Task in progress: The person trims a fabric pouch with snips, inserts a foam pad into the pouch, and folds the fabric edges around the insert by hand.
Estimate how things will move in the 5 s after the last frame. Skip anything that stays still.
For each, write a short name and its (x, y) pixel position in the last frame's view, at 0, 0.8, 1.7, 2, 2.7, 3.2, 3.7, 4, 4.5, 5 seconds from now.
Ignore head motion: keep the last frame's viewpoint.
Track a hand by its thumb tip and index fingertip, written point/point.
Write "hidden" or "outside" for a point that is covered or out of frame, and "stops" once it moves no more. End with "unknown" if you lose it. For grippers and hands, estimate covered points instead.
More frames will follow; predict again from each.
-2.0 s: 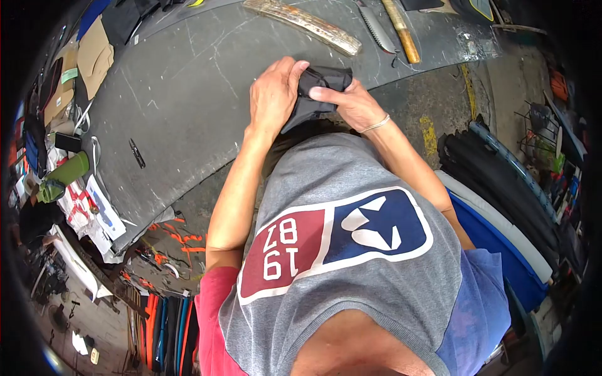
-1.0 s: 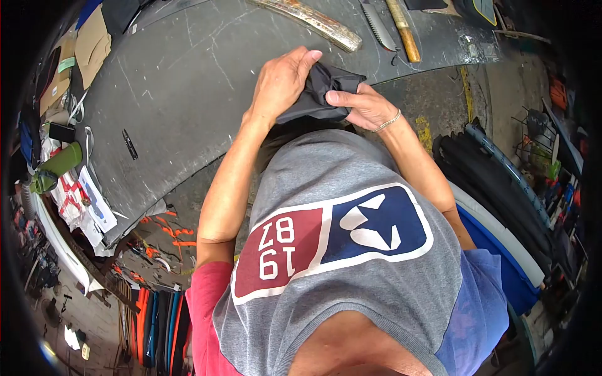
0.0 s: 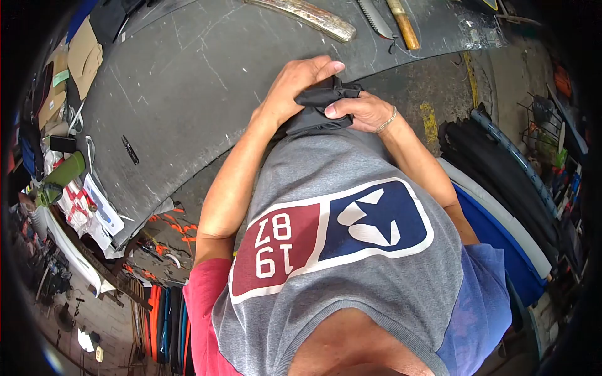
black fabric pouch: (320, 102) (315, 101) (330, 94) (332, 95) (337, 95) (306, 92) (311, 105) (316, 106) (317, 100) (316, 83)
left hand: (338, 62)/(320, 74) (334, 66)/(327, 74) (311, 68)/(307, 72) (312, 63)/(311, 63) (324, 80)/(309, 81) (298, 73)/(276, 52) (308, 85)/(294, 59) (308, 85)/(294, 59) (297, 66)/(288, 67) (272, 79)/(275, 73)
right hand: (328, 108)/(313, 102) (322, 101)/(294, 96) (343, 94)/(329, 92) (346, 88)/(332, 94) (358, 78)/(332, 82) (346, 77)/(349, 52) (310, 83)/(312, 77) (313, 76)/(317, 75) (320, 71)/(334, 74) (337, 49)/(349, 60)

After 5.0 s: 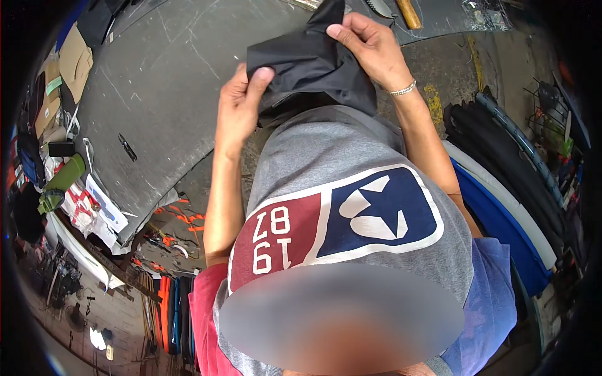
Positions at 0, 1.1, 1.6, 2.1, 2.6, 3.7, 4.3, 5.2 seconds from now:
black fabric pouch: (310, 66) (266, 56) (254, 75) (243, 67) (246, 74) (221, 51) stops
left hand: (261, 65)/(265, 58) (237, 62)/(227, 56) (227, 95)/(217, 107) (204, 65)/(200, 83) (207, 82)/(215, 87) (205, 57)/(186, 41) (243, 49)/(223, 23) (244, 46)/(220, 21)
right hand: (331, 29)/(345, 40) (292, 60)/(299, 19) (284, 58)/(298, 47) (273, 65)/(300, 52) (279, 66)/(291, 59) (244, 61)/(229, 41) (245, 52)/(235, 27) unknown

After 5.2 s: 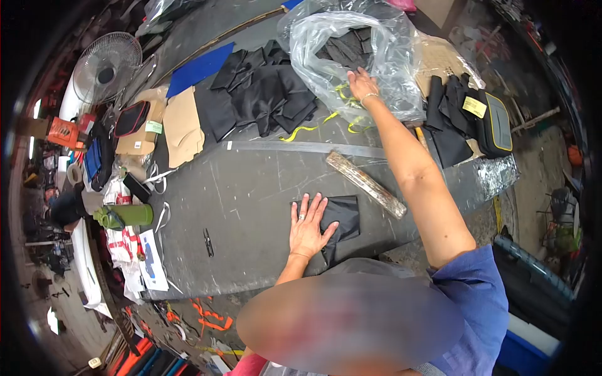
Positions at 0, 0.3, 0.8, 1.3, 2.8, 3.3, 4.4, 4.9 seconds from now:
black fabric pouch: (331, 220) (331, 220) (331, 220) (331, 220) (331, 220) (331, 220) (321, 230) (321, 230)
gray foam pad: hidden (347, 53) (343, 182) (356, 212) (372, 219) (376, 218) (380, 214) (366, 225)
left hand: (336, 224)/(325, 198) (336, 224)/(324, 198) (339, 226)/(325, 205) (338, 222)/(338, 215) (357, 218)/(346, 212) (357, 233)/(360, 224) (361, 227)/(342, 212) (344, 227)/(340, 222)
right hand: (349, 72)/(353, 73) (349, 78)/(352, 72) (351, 242)/(354, 217) (401, 194)/(391, 186) (387, 228)/(393, 207) (377, 235)/(387, 213) (378, 224)/(391, 209) (366, 233)/(379, 216)

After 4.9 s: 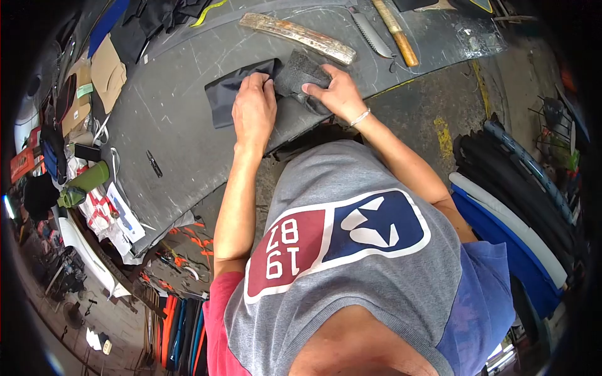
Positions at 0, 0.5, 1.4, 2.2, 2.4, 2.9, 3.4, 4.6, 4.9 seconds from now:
black fabric pouch: (235, 92) (224, 101) (234, 80) (228, 74) (229, 76) (234, 90) (230, 82) (252, 93) (248, 98)
gray foam pad: (304, 79) (292, 82) (284, 97) (273, 99) (273, 101) (273, 99) (272, 93) (297, 108) (299, 106)
left hand: (269, 82)/(263, 79) (263, 84)/(260, 81) (264, 83)/(262, 79) (248, 101)/(244, 97) (248, 103)/(244, 99) (260, 101)/(259, 101) (249, 102)/(247, 93) (282, 111)/(277, 109) (287, 108)/(278, 113)
right hand: (304, 87)/(321, 66) (286, 87)/(293, 71) (276, 85)/(279, 77) (271, 78)/(276, 71) (273, 75)/(275, 73) (266, 83)/(273, 74) (272, 83)/(265, 63) (282, 93)/(282, 75) (287, 87)/(292, 70)

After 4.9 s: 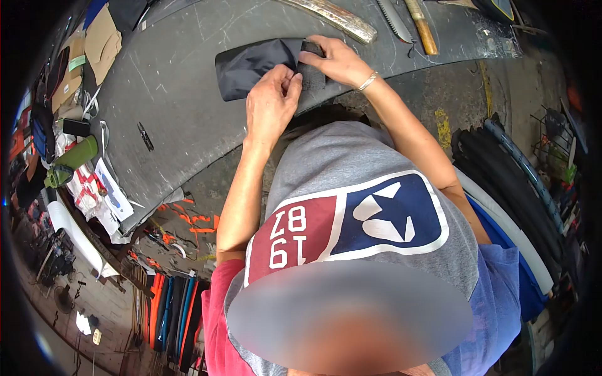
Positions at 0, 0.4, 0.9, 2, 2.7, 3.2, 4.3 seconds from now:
black fabric pouch: (258, 66) (269, 78) (265, 74) (287, 79) (282, 66) (284, 72) (289, 73)
left hand: (300, 79)/(290, 84) (318, 85)/(305, 87) (309, 75)/(298, 77) (262, 95)/(262, 90) (276, 69)/(270, 65) (273, 68)/(271, 64) (282, 89)/(255, 95)
right hand: (300, 58)/(307, 42) (304, 60)/(314, 53) (312, 74)/(317, 73) (301, 71)/(310, 56) (299, 79)/(311, 70) (301, 103)/(307, 76) (309, 77)/(328, 55)

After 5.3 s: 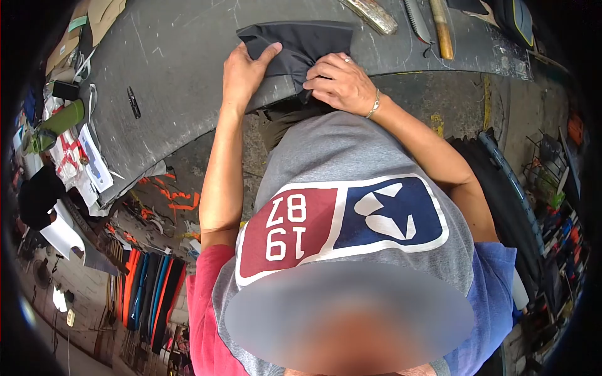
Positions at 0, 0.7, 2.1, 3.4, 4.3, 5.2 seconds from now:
black fabric pouch: (297, 49) (296, 36) (280, 44) (287, 32) (289, 46) (298, 58)
left hand: (278, 46)/(258, 54) (323, 105)/(324, 93) (260, 22)/(236, 13) (269, 30)/(255, 9) (265, 39)/(259, 13) (245, 47)/(246, 44)
right hand: (318, 93)/(308, 84) (315, 18)/(309, 16) (283, 37)/(276, 11) (301, 57)/(297, 24) (304, 26)/(301, 6) (330, 26)/(333, 31)

